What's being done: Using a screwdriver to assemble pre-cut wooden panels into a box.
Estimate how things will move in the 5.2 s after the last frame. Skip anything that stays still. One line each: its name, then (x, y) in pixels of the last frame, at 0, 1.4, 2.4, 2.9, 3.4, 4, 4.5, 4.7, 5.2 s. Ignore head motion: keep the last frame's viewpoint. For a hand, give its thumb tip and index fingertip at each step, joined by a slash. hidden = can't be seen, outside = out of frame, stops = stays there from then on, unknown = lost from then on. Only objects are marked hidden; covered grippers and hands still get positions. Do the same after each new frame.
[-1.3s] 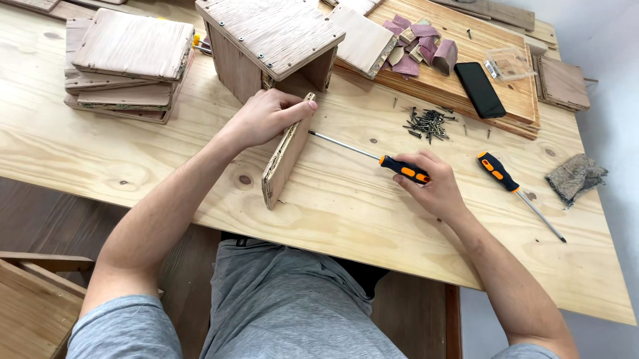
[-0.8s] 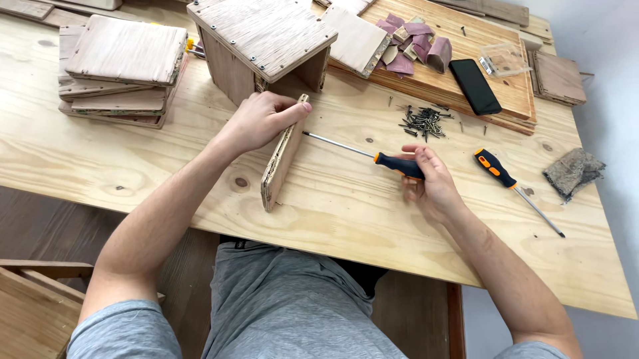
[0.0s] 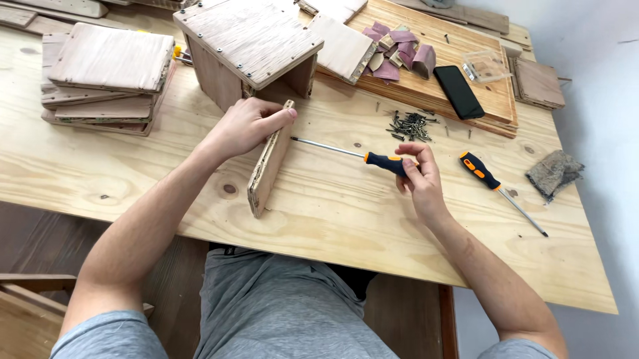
right hand: (411, 156)/(404, 148) (406, 156)/(399, 152) (401, 159)/(405, 147) (407, 154)/(398, 152) (405, 155)/(393, 158) (401, 160)/(401, 157) (411, 152)/(400, 151) (408, 154)/(398, 154) (404, 156)/(391, 157)

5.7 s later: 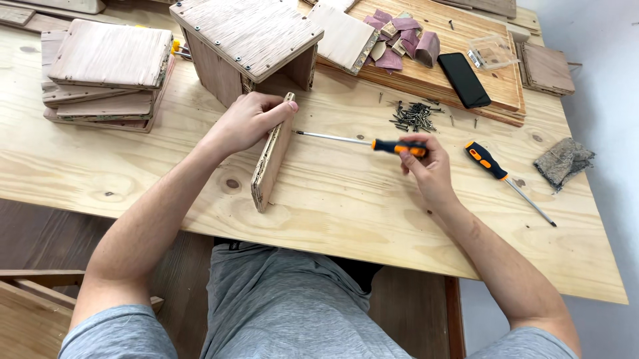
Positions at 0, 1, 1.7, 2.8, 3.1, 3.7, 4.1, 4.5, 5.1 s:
right hand: (404, 148)/(401, 141) (411, 143)/(404, 142) (404, 149)/(393, 150) (417, 144)/(404, 144) (422, 141)/(409, 142) (413, 144)/(400, 147) (414, 142)/(398, 145) (412, 143)/(400, 142) (408, 146)/(413, 136)

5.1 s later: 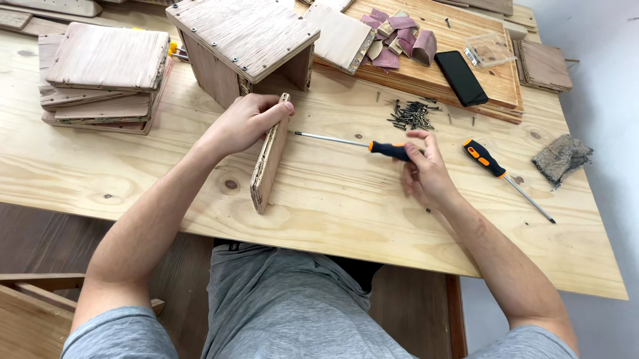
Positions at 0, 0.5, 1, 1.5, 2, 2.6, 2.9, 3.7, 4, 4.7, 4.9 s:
black and orange screwdriver: (372, 147) (372, 147) (373, 148) (376, 139) (373, 148) (374, 150) (374, 154) (373, 165) (375, 164) (375, 164) (368, 163)
left hand: (289, 104)/(276, 123) (289, 105)/(276, 125) (289, 105)/(275, 124) (289, 105)/(275, 124) (288, 104)/(274, 124) (289, 104)/(274, 123) (289, 104)/(275, 125) (292, 104)/(281, 122) (290, 105)/(283, 123) (284, 109)/(281, 119) (260, 140)/(263, 109)
right hand: (406, 144)/(410, 134) (405, 144)/(407, 134) (407, 143)/(399, 143) (413, 143)/(413, 135) (406, 143)/(399, 138) (405, 144)/(404, 130) (401, 147)/(406, 130) (381, 177)/(372, 158) (309, 152)/(308, 140) (381, 132)/(388, 126) (375, 162)/(383, 147)

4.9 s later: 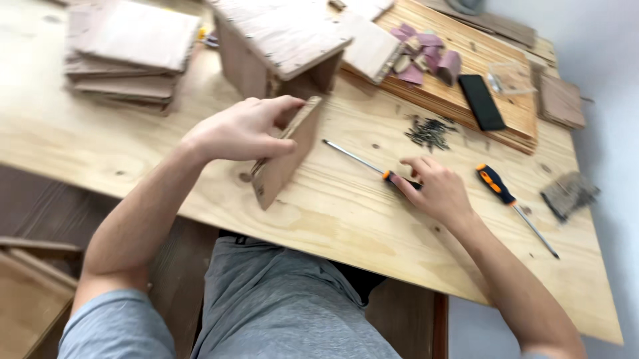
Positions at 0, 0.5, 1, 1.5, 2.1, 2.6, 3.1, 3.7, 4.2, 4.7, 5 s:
black and orange screwdriver: (387, 177) (385, 178) (386, 177) (386, 178) (388, 176) (389, 176) (389, 175) (404, 169) (427, 160) (427, 170) (425, 173)
square plywood panel with edge holes: (287, 155) (207, 163) (226, 170) (202, 164) (194, 152) stops
partly assembled plywood box: (279, 45) (279, 45) (279, 45) (279, 45) (279, 45) (282, 33) (281, 35) (290, 55) (314, 76) (320, 79) (322, 79)
left hand: (290, 141)/(295, 110) (182, 132)/(213, 115) (227, 139)/(227, 127) (208, 205)/(237, 140) (290, 98)/(233, 2) (262, 81)/(222, 12) (250, 84)/(226, 22) (247, 20)/outside (308, 90)/(328, 83) (319, 112)/(343, 106) (324, 110)/(338, 102)
right hand: (393, 177)/(402, 163) (399, 192)/(403, 179) (398, 194)/(401, 178) (400, 194)/(400, 178) (401, 193)/(399, 175) (402, 193)/(398, 174) (402, 194)/(398, 175) (416, 183)/(412, 174) (446, 175)/(443, 163) (446, 184)/(442, 168) (443, 187)/(440, 170)

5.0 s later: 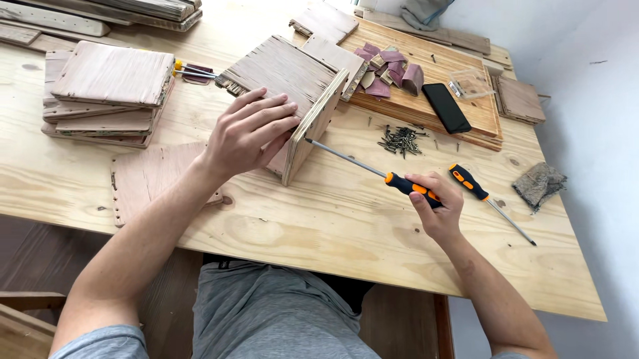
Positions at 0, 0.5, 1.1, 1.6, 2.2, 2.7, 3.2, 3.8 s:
black and orange screwdriver: (391, 178) (396, 178) (399, 171) (398, 164) (398, 166) (387, 173) (393, 166) (391, 167)
left hand: (290, 130)/(301, 122) (295, 129)/(302, 125) (297, 128)/(305, 124) (297, 126)/(304, 122) (288, 119)/(300, 116) (282, 116)/(297, 113) (287, 121)/(296, 114) (285, 123)/(287, 123)
right hand: (411, 190)/(407, 174) (417, 190)/(412, 175) (417, 189)/(441, 172) (441, 181)/(447, 161) (430, 188)/(447, 173) (427, 201)/(431, 176) (424, 184)/(442, 174) (426, 182)/(438, 169)

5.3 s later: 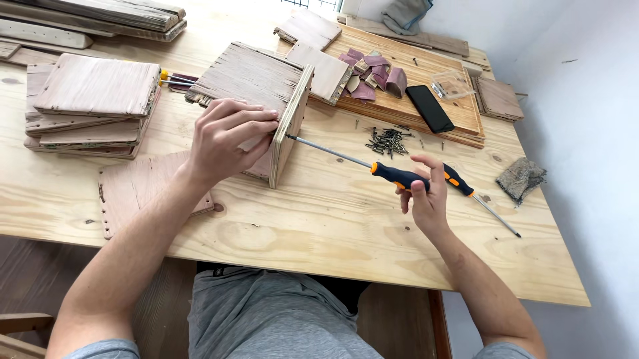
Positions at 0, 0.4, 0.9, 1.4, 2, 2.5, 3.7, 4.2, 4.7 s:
right hand: (424, 183)/(415, 160) (407, 183)/(398, 172) (402, 189)/(414, 169) (404, 190)/(416, 169) (411, 186)/(437, 163) (418, 182)/(417, 159) (417, 173)/(415, 158) stops

